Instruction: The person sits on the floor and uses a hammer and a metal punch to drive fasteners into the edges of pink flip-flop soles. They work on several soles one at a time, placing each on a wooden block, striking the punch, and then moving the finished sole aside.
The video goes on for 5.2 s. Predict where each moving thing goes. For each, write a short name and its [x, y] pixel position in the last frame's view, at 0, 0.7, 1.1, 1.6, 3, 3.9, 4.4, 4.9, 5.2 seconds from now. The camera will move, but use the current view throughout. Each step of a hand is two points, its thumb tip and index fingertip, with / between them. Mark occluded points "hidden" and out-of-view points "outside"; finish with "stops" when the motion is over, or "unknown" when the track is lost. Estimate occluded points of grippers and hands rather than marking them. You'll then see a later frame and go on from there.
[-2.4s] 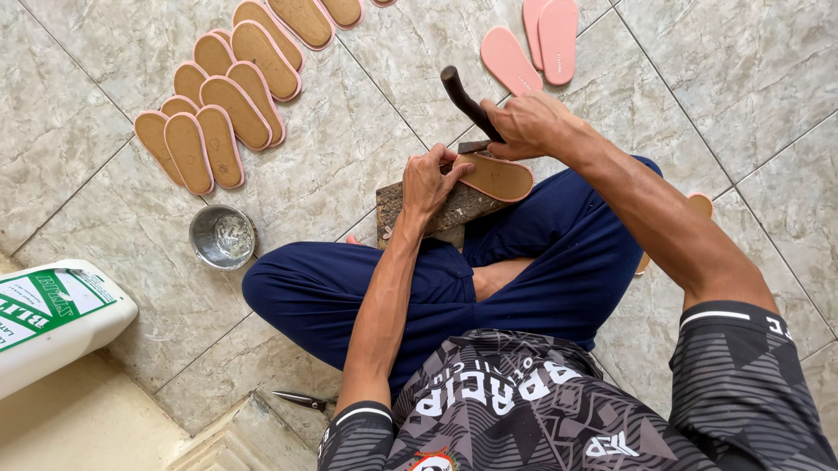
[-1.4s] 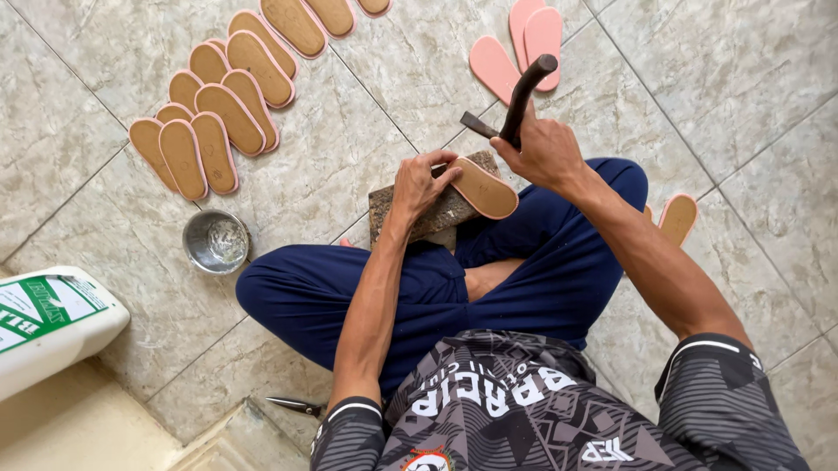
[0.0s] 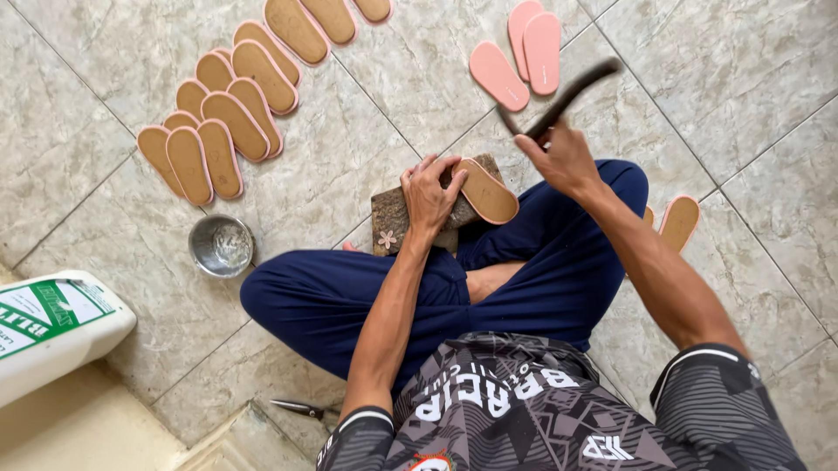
dark metal hammer with curved handle: [550, 114] [577, 177] [527, 158] [508, 145] [552, 159] [578, 166] [619, 165] [618, 189] [617, 187]
pink sole with tan underside: [486, 191] [479, 213] [472, 201] [474, 201] [448, 187] [492, 190] [452, 138] [507, 51] [507, 51]
left hand: [466, 171]/[457, 158] [475, 195]/[476, 176] [472, 192]/[462, 177] [473, 189]/[464, 176] [430, 186]/[415, 171] [461, 235]/[461, 210] [451, 187]/[446, 167] [502, 88]/[471, 72] [488, 86]/[469, 65]
right hand: [514, 141]/[535, 127] [535, 194]/[548, 184] [511, 190]/[527, 179] [499, 170]/[509, 161] [521, 190]/[532, 184] [502, 188]/[518, 171] [565, 179]/[563, 177] [571, 197]/[567, 204] [567, 198]/[566, 206]

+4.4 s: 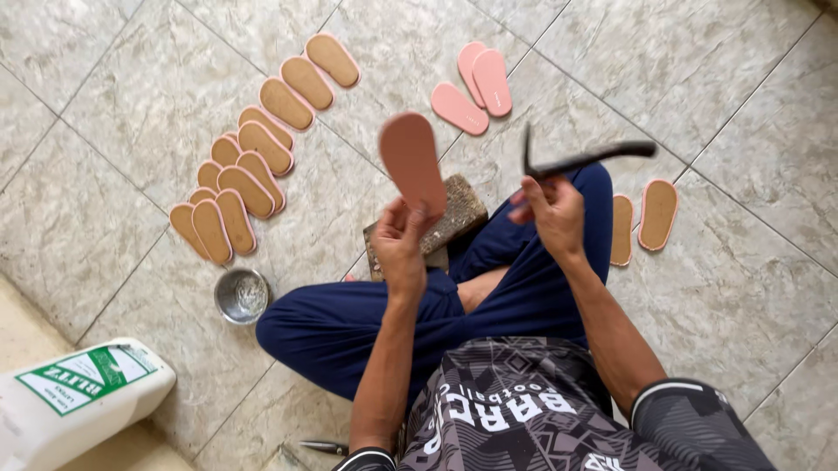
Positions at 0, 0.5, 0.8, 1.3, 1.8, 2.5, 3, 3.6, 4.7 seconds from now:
dark metal hammer with curved handle: [571, 161] [583, 183] [582, 183] [567, 180] [557, 179] [521, 184] [516, 184] [511, 174] [495, 202]
pink sole with tan underside: [412, 164] [461, 89] stops
pink sole with tan underside: [333, 60] [333, 60] [333, 60] [333, 60] [333, 60] [331, 60] [399, 109] [447, 184] [455, 236]
left hand: [420, 205]/[417, 191] [463, 119]/[437, 112] [450, 120]/[432, 107] [359, 223]/[355, 214] [367, 217]/[365, 209] [368, 81]/[335, 59] [401, 117]/[375, 98] [439, 192]/[432, 183] [409, 227]/[394, 209]
right hand: [525, 182]/[527, 182] [542, 199]/[541, 206] [538, 201]/[541, 209] [527, 203]/[532, 210] [519, 200]/[526, 202] [501, 200]/[528, 215] [502, 197]/[521, 210] [488, 193]/[504, 198] [480, 236]/[496, 228]

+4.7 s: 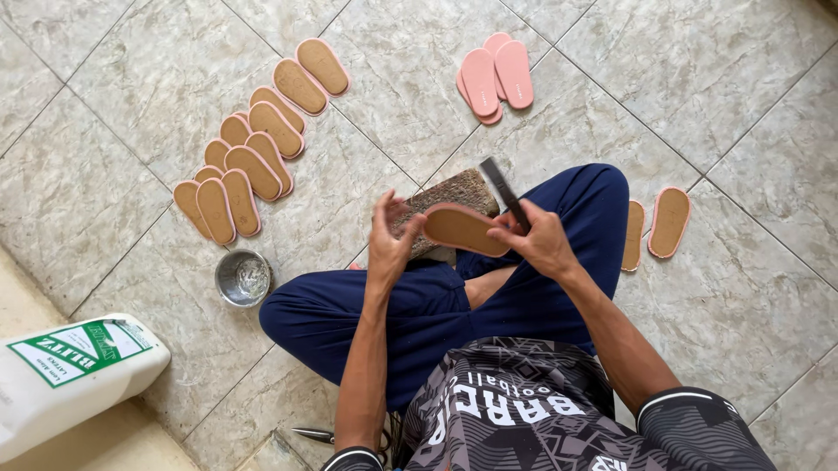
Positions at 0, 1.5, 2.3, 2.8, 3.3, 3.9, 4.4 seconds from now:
dark metal hammer with curved handle: [508, 199] [517, 153] [475, 135] [479, 159] [475, 136] [479, 151] [484, 142]
pink sole with tan underside: [466, 230] [460, 199] stops
left hand: [419, 218]/[404, 199] [458, 189]/[458, 183] [460, 190]/[454, 181] [459, 188]/[450, 175] [456, 186]/[452, 177] stops
right hand: [491, 232]/[507, 225] [497, 178]/[506, 165] [473, 181]/[496, 157] [475, 191]/[501, 161] [472, 176]/[497, 147] [480, 188]/[500, 153] [474, 178]/[502, 150]

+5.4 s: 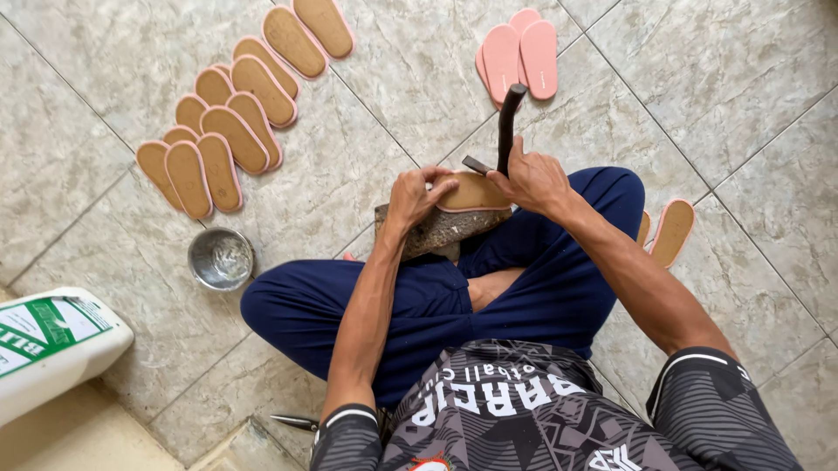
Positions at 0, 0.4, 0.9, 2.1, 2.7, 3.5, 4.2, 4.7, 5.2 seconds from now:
dark metal hammer with curved handle: [505, 133] [492, 133] [486, 144] [496, 129] [478, 134] [496, 131] [485, 135] [517, 132] [510, 134]
right hand: [489, 174]/[521, 134] [479, 176]/[511, 132] [483, 177]/[502, 136] [484, 169]/[509, 135] [477, 171]/[496, 133] [481, 167]/[506, 117] [479, 172]/[501, 133] [489, 157]/[524, 115] [484, 174]/[518, 147]

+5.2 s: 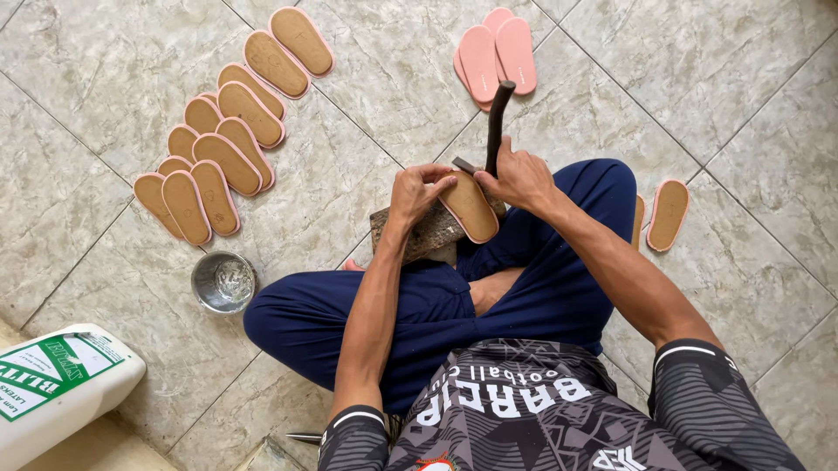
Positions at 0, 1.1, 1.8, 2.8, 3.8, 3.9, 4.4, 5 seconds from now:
dark metal hammer with curved handle: [495, 132] [484, 127] [473, 140] [471, 138] [472, 135] [468, 135] [488, 125] [474, 133]
right hand: [473, 174]/[504, 143] [474, 169]/[498, 129] [478, 173]/[490, 134] [477, 170]/[488, 136] [473, 171]/[490, 139] [474, 171]/[485, 136] [477, 169]/[501, 124] [475, 172]/[492, 132]

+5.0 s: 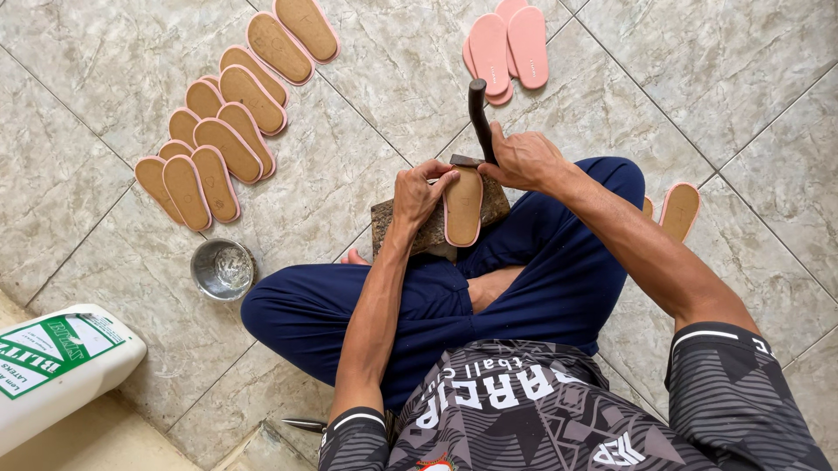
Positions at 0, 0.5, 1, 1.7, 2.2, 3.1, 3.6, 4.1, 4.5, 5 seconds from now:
dark metal hammer with curved handle: [481, 127] [477, 129] [490, 123] [482, 129] [501, 122] [478, 133] [496, 121] [485, 129] [508, 118] [501, 122]
right hand: [480, 167]/[499, 127] [482, 167]/[495, 131] [487, 166]/[508, 130] [485, 167]/[500, 132] [489, 167]/[513, 132] [486, 164]/[498, 133] [491, 164]/[513, 131] [491, 165]/[506, 135] [499, 157]/[519, 118] [476, 162]/[497, 118]

